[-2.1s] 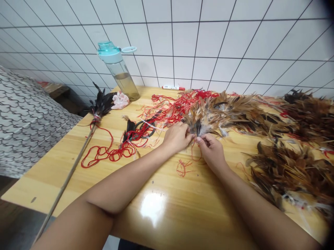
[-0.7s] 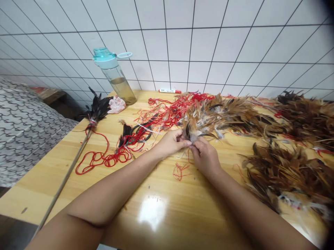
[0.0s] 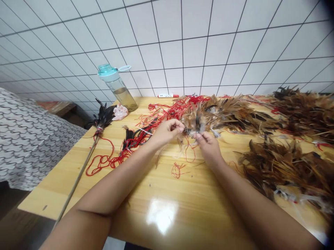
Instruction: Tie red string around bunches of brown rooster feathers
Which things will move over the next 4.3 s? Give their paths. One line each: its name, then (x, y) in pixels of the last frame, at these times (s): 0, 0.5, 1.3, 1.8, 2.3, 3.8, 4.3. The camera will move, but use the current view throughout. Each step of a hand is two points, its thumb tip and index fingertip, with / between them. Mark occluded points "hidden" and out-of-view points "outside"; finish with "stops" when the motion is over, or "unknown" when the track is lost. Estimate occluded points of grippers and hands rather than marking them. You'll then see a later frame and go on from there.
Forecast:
left hand: (185, 130)/(184, 130) (189, 134)/(186, 136) (197, 133)/(192, 132) (181, 121)/(181, 120) (188, 128)/(184, 130) (194, 128)/(190, 129) (197, 134)/(191, 135)

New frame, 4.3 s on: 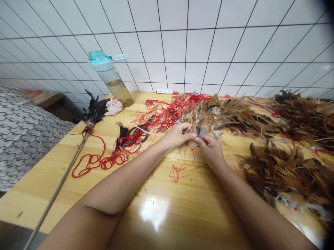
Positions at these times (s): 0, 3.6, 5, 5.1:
thin red string loop: (189, 153) (190, 147) (191, 154) (191, 154)
left hand: (199, 136)/(192, 136) (198, 129)/(193, 128) stops
right hand: (196, 138)/(200, 145) (210, 130)/(206, 134) (199, 135)/(199, 141) (201, 134)/(200, 139)

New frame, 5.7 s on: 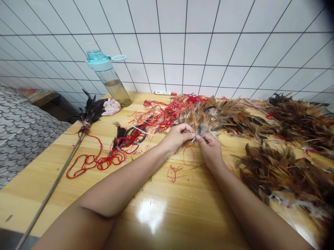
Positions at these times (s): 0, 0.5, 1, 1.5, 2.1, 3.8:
right hand: (197, 136)/(199, 143) (197, 138)/(199, 144) (193, 139)/(193, 145) (190, 141)/(191, 146) (206, 130)/(207, 134) unknown

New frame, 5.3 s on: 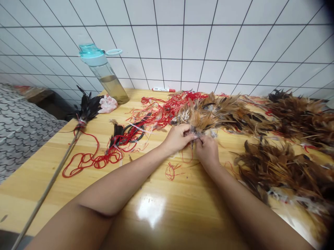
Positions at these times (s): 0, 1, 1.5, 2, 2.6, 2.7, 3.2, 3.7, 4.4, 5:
left hand: (196, 137)/(193, 137) (196, 134)/(193, 130) (197, 138)/(193, 135) (192, 126)/(187, 126) (195, 137)/(192, 137) (195, 138)/(192, 139) (196, 141)/(191, 144) (199, 133)/(195, 137) (199, 132)/(199, 140) (200, 133)/(194, 136)
right hand: (197, 138)/(194, 143) (191, 135)/(191, 135) (189, 138)/(188, 138) (187, 141)/(186, 145) (191, 134)/(193, 136) (191, 135)/(195, 138) (194, 133)/(194, 132) (199, 129)/(202, 133) (201, 129)/(200, 131) (196, 132)/(195, 131)

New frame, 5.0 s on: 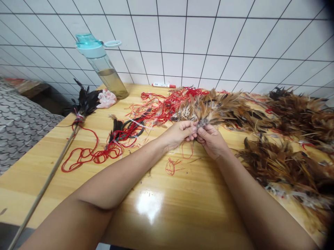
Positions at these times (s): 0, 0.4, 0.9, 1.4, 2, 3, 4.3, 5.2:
left hand: (201, 129)/(195, 132) (203, 131)/(196, 131) (203, 134)/(199, 133) (193, 129)/(188, 131) (201, 131)/(198, 133) (201, 135)/(197, 131) (196, 127)/(188, 132) (200, 128)/(195, 129)
right hand: (197, 128)/(196, 128) (198, 127)/(199, 133) (205, 121)/(204, 125) (203, 123)/(205, 127) (204, 122)/(202, 126) (202, 122)/(201, 128) (189, 132)/(189, 136) (198, 126)/(201, 130)

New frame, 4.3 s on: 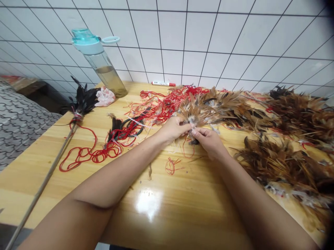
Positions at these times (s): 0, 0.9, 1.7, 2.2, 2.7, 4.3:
strand of light brown rooster feathers: (201, 110) (207, 108) stops
left hand: (196, 126)/(188, 131) (200, 127)/(195, 128) (200, 133)/(198, 134) (203, 131)/(199, 135) (199, 133)/(197, 135) (200, 127)/(191, 127)
right hand: (190, 131)/(189, 135) (199, 125)/(201, 129) unknown

